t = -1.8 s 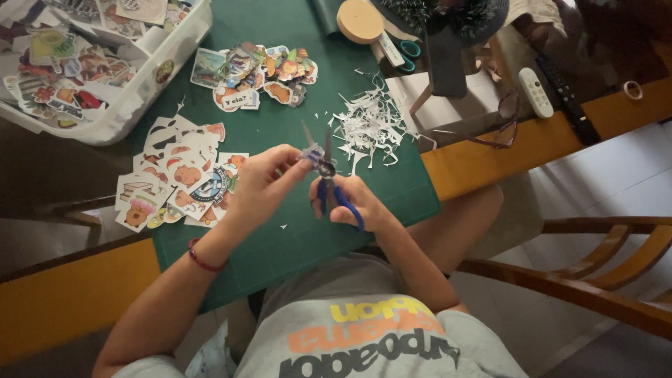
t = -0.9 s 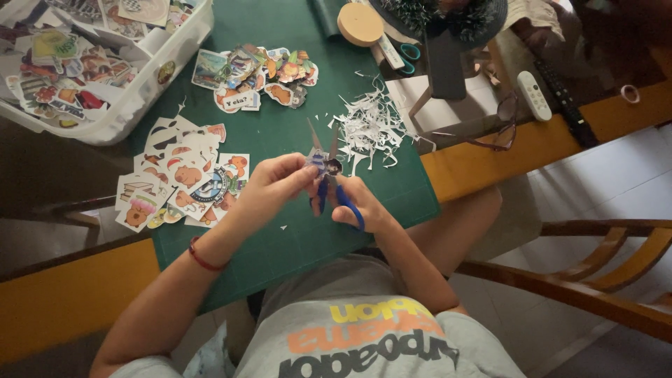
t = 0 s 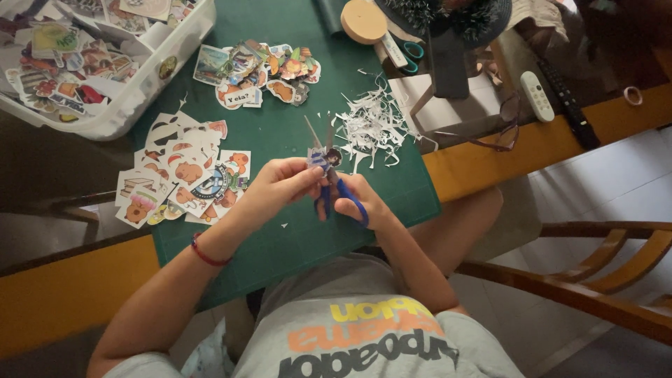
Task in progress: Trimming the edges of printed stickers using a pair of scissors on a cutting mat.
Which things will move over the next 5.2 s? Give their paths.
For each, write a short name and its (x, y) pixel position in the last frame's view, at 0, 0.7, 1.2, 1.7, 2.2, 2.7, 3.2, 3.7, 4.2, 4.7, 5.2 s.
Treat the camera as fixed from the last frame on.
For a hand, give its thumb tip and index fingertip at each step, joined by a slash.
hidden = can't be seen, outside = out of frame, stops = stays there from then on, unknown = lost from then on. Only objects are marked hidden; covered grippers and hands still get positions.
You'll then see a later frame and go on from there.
small blue dark-haired character sticker: (323, 159) (320, 157) (313, 154) (312, 157) (306, 157) (299, 160) (305, 168) (324, 168) (332, 166) (334, 163) (322, 155)
left hand: (323, 168)/(320, 188) (312, 164)/(305, 185) (301, 151)/(305, 167) (299, 153)/(300, 169) (295, 149)/(298, 162) (293, 144)/(294, 158) (301, 152)/(299, 162) (312, 162)/(310, 172) (327, 171)/(321, 191) (326, 171)/(315, 193) (311, 157)/(314, 173)
right hand: (334, 206)/(319, 199) (331, 210)/(320, 200) (327, 210)/(321, 202) (324, 213)/(318, 203) (324, 214)/(320, 204) (319, 217)/(320, 208) (325, 223)/(316, 208) (331, 221)/(315, 199) (331, 218)/(334, 212) (331, 214)/(327, 211) (330, 210)/(321, 198)

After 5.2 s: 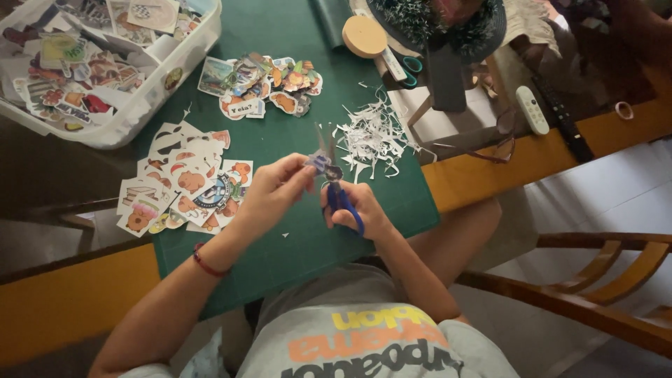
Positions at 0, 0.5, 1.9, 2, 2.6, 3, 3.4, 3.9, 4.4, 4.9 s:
blue-handled scissors: (333, 181) (350, 170) (337, 180) (330, 186) (318, 194) (318, 197) (320, 195) (322, 196) stops
small blue dark-haired character sticker: (323, 166) (319, 179) (302, 164) (301, 163) (306, 169) stops
left hand: (313, 167)/(315, 183) (310, 177)/(315, 173) (304, 169)/(302, 186) (302, 169)/(300, 186) (304, 176)/(293, 191) (305, 176)/(296, 193) (307, 175)/(303, 195) (309, 176)/(302, 196) (309, 178)/(303, 194) (309, 178)/(307, 193)
right hand: (330, 220)/(321, 208) (330, 193)/(332, 189) (315, 207)/(314, 196) (317, 217)/(312, 207) (308, 232)/(304, 219) (308, 232)/(302, 219) (311, 231)/(300, 215) (313, 231)/(305, 219) (318, 236)/(315, 229) (318, 239)/(316, 231)

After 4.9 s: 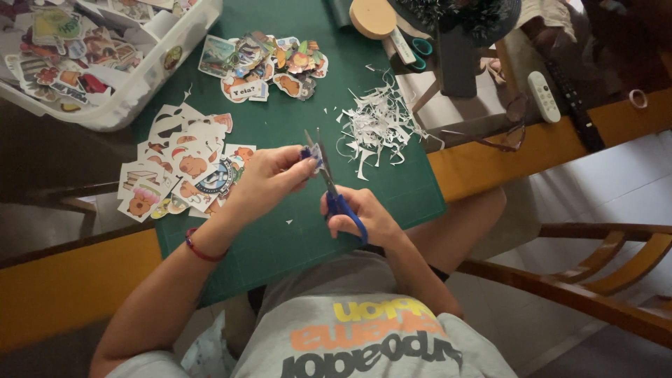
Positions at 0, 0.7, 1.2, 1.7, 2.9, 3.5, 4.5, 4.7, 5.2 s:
blue-handled scissors: (330, 185) (332, 183) (333, 181) (334, 181) (341, 176) (341, 175) (396, 145) (393, 151) (390, 155)
small blue dark-haired character sticker: (312, 156) (316, 166) (315, 170) (324, 174) (327, 166) (325, 153) (265, 107) (269, 78) (270, 68)
left hand: (314, 162)/(312, 178) (320, 165)/(314, 185) (315, 159)/(314, 176) (318, 162)/(321, 178) (321, 160)/(323, 170) (319, 157)/(320, 169) (259, 118)/(264, 104) (263, 91)/(268, 82) (251, 44)/(235, 36)
right hand: (324, 225)/(321, 217) (327, 224)/(317, 211) (327, 222)/(323, 210) (329, 221)/(319, 206) (330, 217)/(327, 206) (327, 213)/(327, 204) (372, 149)/(367, 122) (368, 159)/(359, 135) (374, 170)/(353, 154)

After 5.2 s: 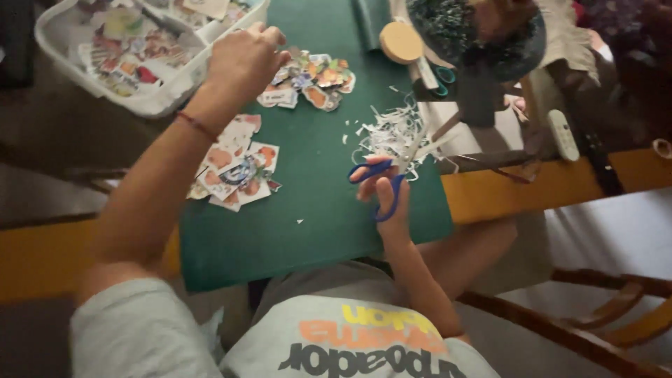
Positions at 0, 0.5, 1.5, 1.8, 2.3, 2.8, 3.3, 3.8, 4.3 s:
blue-handled scissors: (402, 168) (401, 168) (445, 166) (460, 163) (363, 186) stops
plain brown capybara sticker: (219, 157) (219, 157) (295, 155) (338, 143) (341, 152) (344, 162) (343, 154) (347, 157) (342, 159)
left hand: (288, 56)/(275, 48) (212, 163)/(200, 139) (285, 160)/(298, 138) (334, 146)/(348, 124) (336, 153)/(342, 132) (348, 169)/(345, 165) (351, 158)/(343, 187) (356, 165)/(347, 197) (351, 168)/(340, 189)
right hand: (385, 179)/(367, 164) (389, 179)/(374, 158) (480, 199)/(417, 156) (473, 172)/(435, 144) (351, 210)/(343, 195) (348, 211)/(343, 200) (342, 216)/(335, 205) (344, 205)/(339, 206) (343, 211)/(343, 212)

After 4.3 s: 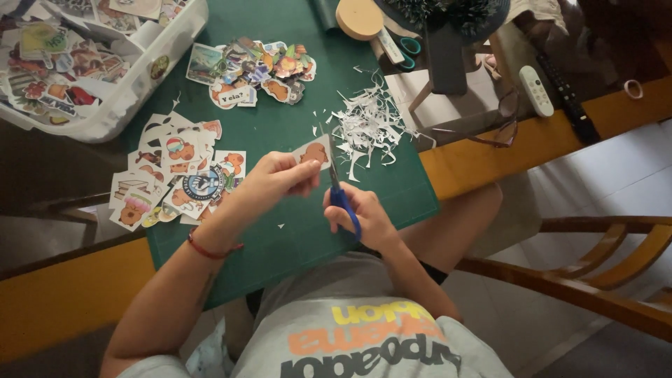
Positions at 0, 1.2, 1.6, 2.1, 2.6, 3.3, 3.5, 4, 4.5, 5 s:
blue-handled scissors: (335, 183) (346, 185) (346, 185) (353, 170) (351, 156) (325, 185) (327, 181) (331, 182) (336, 185) (340, 188)
plain brown capybara sticker: (313, 155) (317, 160) (313, 152) (302, 141) (320, 169) (309, 156) (312, 156) (311, 156) (316, 165) (317, 171)
left hand: (323, 163)/(316, 188) (316, 166)/(304, 183) (308, 151)/(312, 159) (301, 146)/(296, 145) (319, 173)/(324, 165) (305, 146)/(307, 157) (308, 149)/(308, 161) (307, 150)/(307, 163) (312, 158)/(313, 170) (314, 161)/(317, 162)
right hand: (322, 210)/(324, 210) (335, 215)/(340, 213) (335, 213)/(341, 213) (336, 193)/(324, 162) (327, 174)/(331, 176) (311, 213)/(312, 201) (312, 212)/(313, 200) (315, 212)/(319, 208) (324, 214)/(329, 211) (331, 219)/(335, 205)

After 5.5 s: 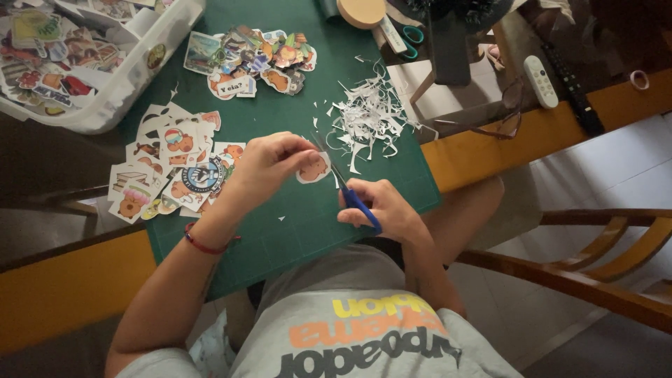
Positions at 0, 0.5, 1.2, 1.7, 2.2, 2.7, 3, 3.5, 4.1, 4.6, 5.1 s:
blue-handled scissors: (343, 186) (346, 188) (368, 147) (384, 161) (387, 158) (377, 156) (376, 158) (355, 162) (348, 167) (350, 169) (352, 174)
plain brown capybara sticker: (313, 166) (304, 162) (229, 101) (242, 68) stops
capybara sticker with colorful ball: (178, 141) (178, 141) (178, 141) (178, 141) (178, 141) (178, 141) (172, 137) (321, 126) (325, 131) (329, 135) (320, 138)
left hand: (314, 152)/(316, 154) (309, 146)/(307, 150) (219, 94)/(222, 96) (252, 94)/(245, 98) (303, 176)/(312, 141) (181, 152)/(169, 126) (168, 139)/(168, 125) (309, 128)/(310, 96) (316, 135)/(313, 109) (321, 140)/(319, 116) (311, 132)/(325, 115)
right hand: (333, 220)/(345, 213) (334, 215)/(345, 213) (340, 162)/(344, 125) (363, 175)/(356, 139) (370, 171)/(358, 138) (359, 174)/(347, 144) (356, 174)/(345, 146) (341, 187)/(329, 163) (336, 189)/(329, 180) (336, 187)/(332, 188) (336, 197)/(337, 196)

